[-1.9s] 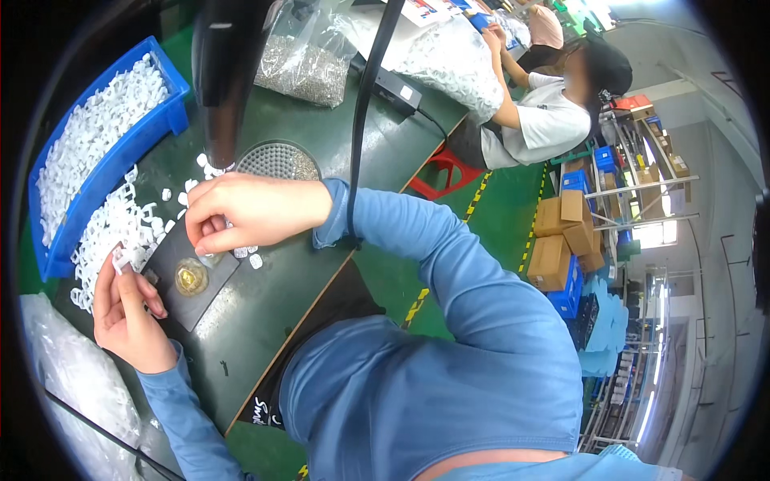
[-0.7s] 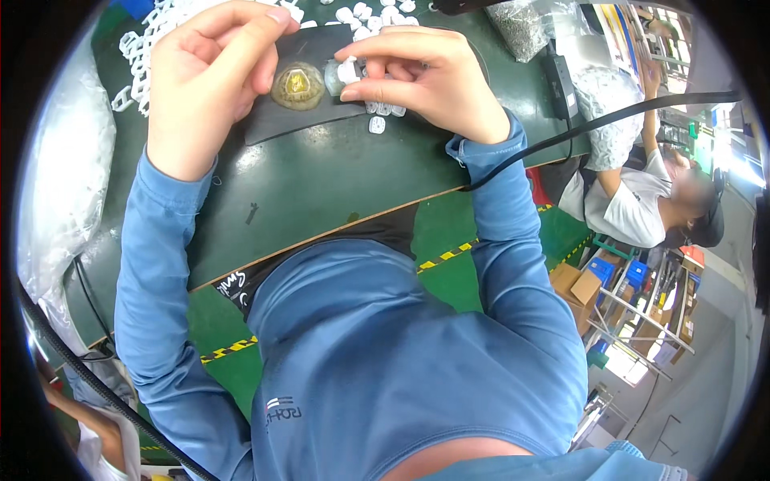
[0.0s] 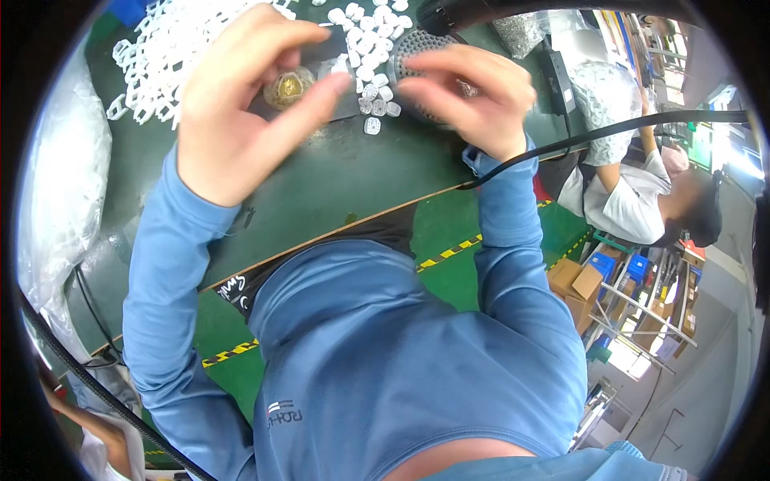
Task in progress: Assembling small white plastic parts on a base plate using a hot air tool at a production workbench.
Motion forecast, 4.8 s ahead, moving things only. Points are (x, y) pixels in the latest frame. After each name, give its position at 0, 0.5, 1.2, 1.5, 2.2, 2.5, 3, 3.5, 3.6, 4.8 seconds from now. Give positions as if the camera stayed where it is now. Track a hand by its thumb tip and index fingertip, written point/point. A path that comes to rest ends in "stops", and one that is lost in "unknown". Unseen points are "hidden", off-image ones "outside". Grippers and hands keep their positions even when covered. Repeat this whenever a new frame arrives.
black electric screwdriver: (469, 12) (497, 39) (547, 104) (537, 104) (453, 61) (393, 57) (372, 65) (372, 69) (437, 76) (543, 113)
white plastic clip: (340, 66) (340, 66) (331, 76) (328, 78) (329, 77) (328, 76) (328, 78) (322, 75) (319, 75) (329, 69)
left hand: (316, 77)/(323, 26) (328, 88)/(332, 47) (312, 94)/(319, 61) (310, 95)/(314, 63) (316, 89)/(322, 58) (320, 90)/(317, 60) (321, 90)/(311, 64) (310, 93)/(306, 63) (306, 89)/(305, 60) (307, 84)/(312, 53)

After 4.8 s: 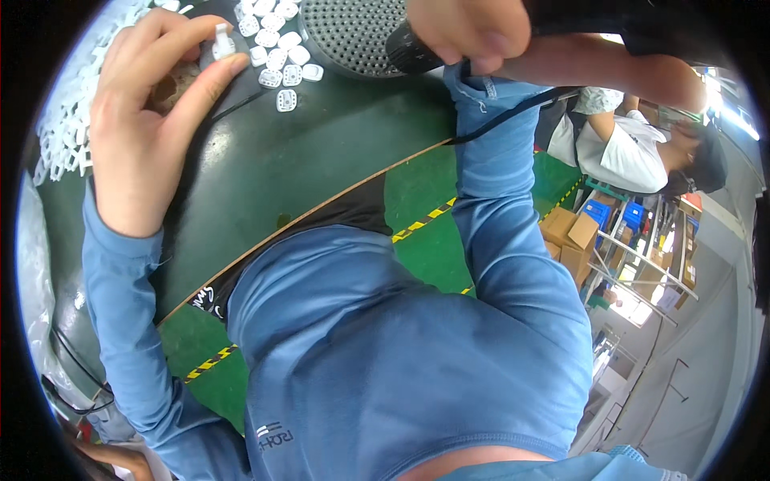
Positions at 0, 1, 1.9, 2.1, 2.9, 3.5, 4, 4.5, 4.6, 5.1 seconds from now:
black electric screwdriver: (541, 22) outside (212, 35) outside outside outside stops
round perforated screw tray: (357, 26) (357, 26) (357, 26) (357, 26) (357, 26) (372, 22) (355, 3) (304, 20) stops
white plastic clip: (223, 43) (245, 35) (210, 16) (199, 11) hidden hidden hidden hidden hidden hidden
left hand: (214, 67)/(212, 30) (245, 55)/(228, 29) (251, 45)/(227, 11) (195, 39)/outside unknown

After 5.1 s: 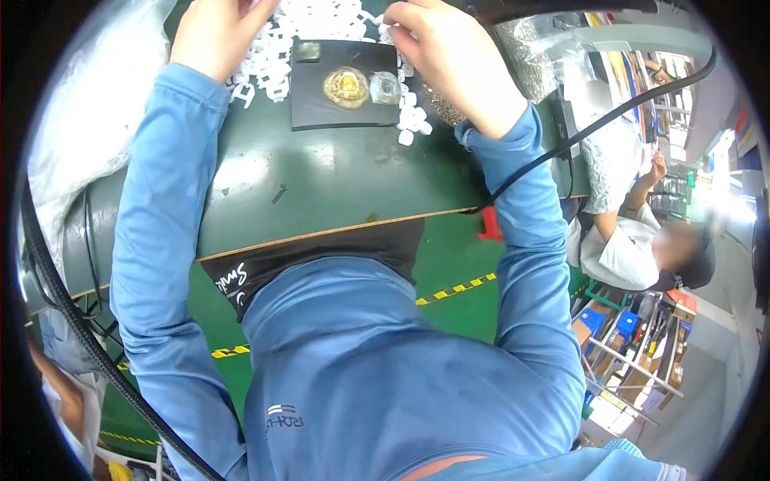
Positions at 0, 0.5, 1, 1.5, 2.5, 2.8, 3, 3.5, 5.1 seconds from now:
white plastic clip: hidden hidden hidden (369, 37) (400, 51) (409, 55) (413, 50) (413, 73) (378, 77)
small white square plastic cap: hidden hidden (377, 90) (392, 78) (392, 78) (392, 78) (392, 78) (392, 78) hidden
left hand: outside/(252, 7) (266, 2)/(250, 9) (246, 1)/(237, 6) (370, 42)/(365, 32) (379, 42)/(385, 26) (413, 77)/(397, 66) (408, 51)/(398, 55) (381, 7)/(381, 23) (372, 90)/(378, 64)
right hand: (399, 32)/(400, 24) (379, 26)/(388, 15) (379, 82)/(377, 68) (381, 73)/(391, 23) (391, 47)/(396, 20) (401, 34)/(414, 0) (407, 54)/outside (410, 92)/(404, 56) unknown

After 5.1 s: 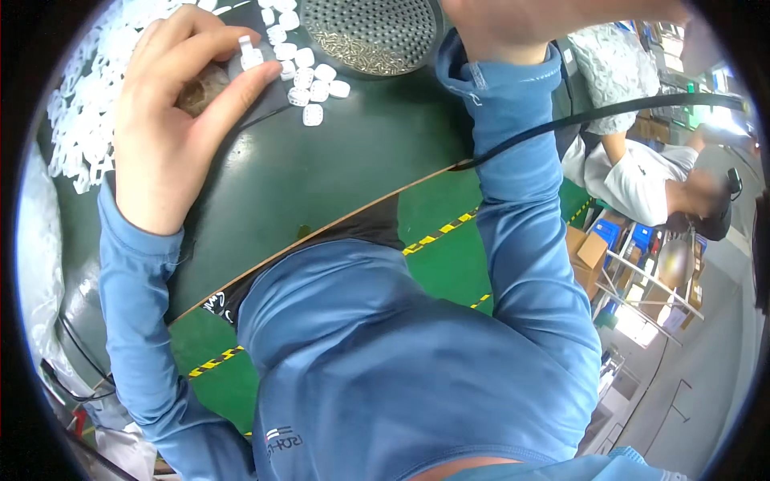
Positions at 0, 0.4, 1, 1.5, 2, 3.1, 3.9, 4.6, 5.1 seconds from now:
black electric screwdriver: hidden hidden (333, 49) (278, 36) (295, 42) (219, 96) hidden hidden hidden
white plastic clip: (250, 54) (246, 57) (226, 102) (226, 102) (226, 102) (242, 75) (236, 80) (243, 73) (244, 72)
left hand: (249, 74)/(243, 39) (248, 76)/(242, 38) (252, 116)/(228, 63) (237, 95)/(238, 81) (250, 108)/(235, 40) (247, 102)/(233, 63) (247, 96)/(233, 62) (247, 97)/(234, 60) (249, 94)/(231, 68)

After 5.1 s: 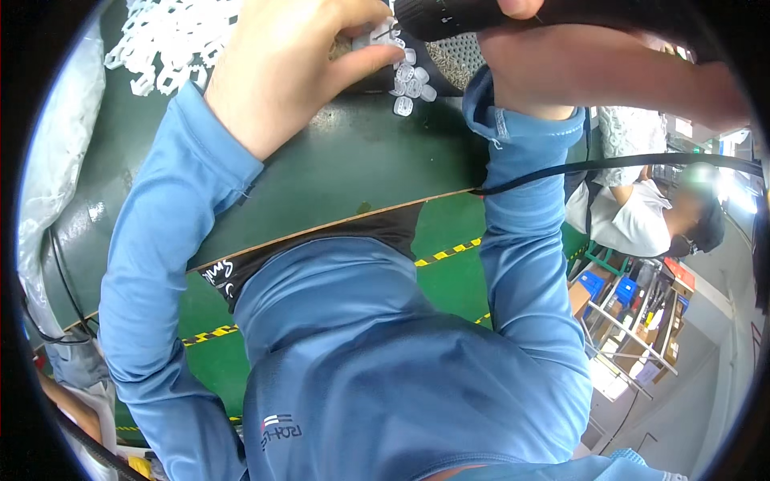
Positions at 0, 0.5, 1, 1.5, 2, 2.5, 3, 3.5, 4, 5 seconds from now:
black electric screwdriver: hidden hidden hidden (617, 29) (653, 92) (599, 38) (537, 40) (584, 43) (555, 17) (630, 50)
left hand: (368, 56)/(371, 25) (370, 54)/(370, 21) (375, 53)/(383, 18) (368, 55)/(385, 18) (353, 50)/(371, 14) unknown

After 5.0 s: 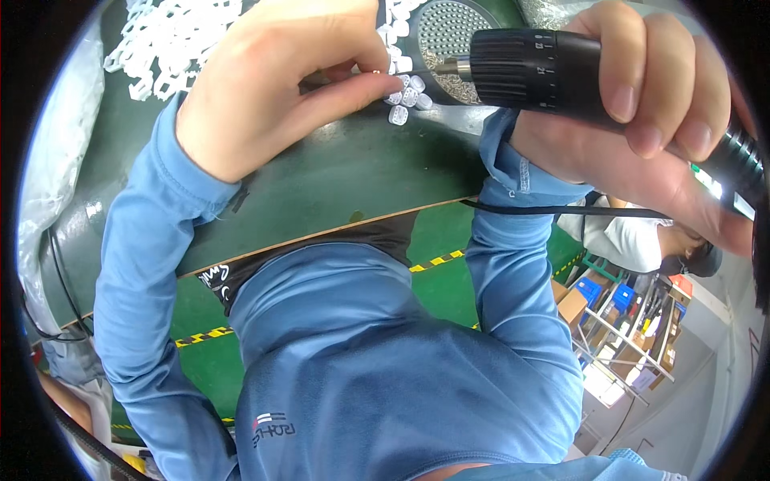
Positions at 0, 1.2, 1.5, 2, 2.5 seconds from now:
black electric screwdriver: (584, 78) (519, 18) (517, 19) (436, 17) (430, 28)
left hand: (367, 87)/(366, 67) (371, 65)/(364, 33) (378, 59)/(365, 32) (375, 66)/(354, 41) (365, 72)/(363, 35)

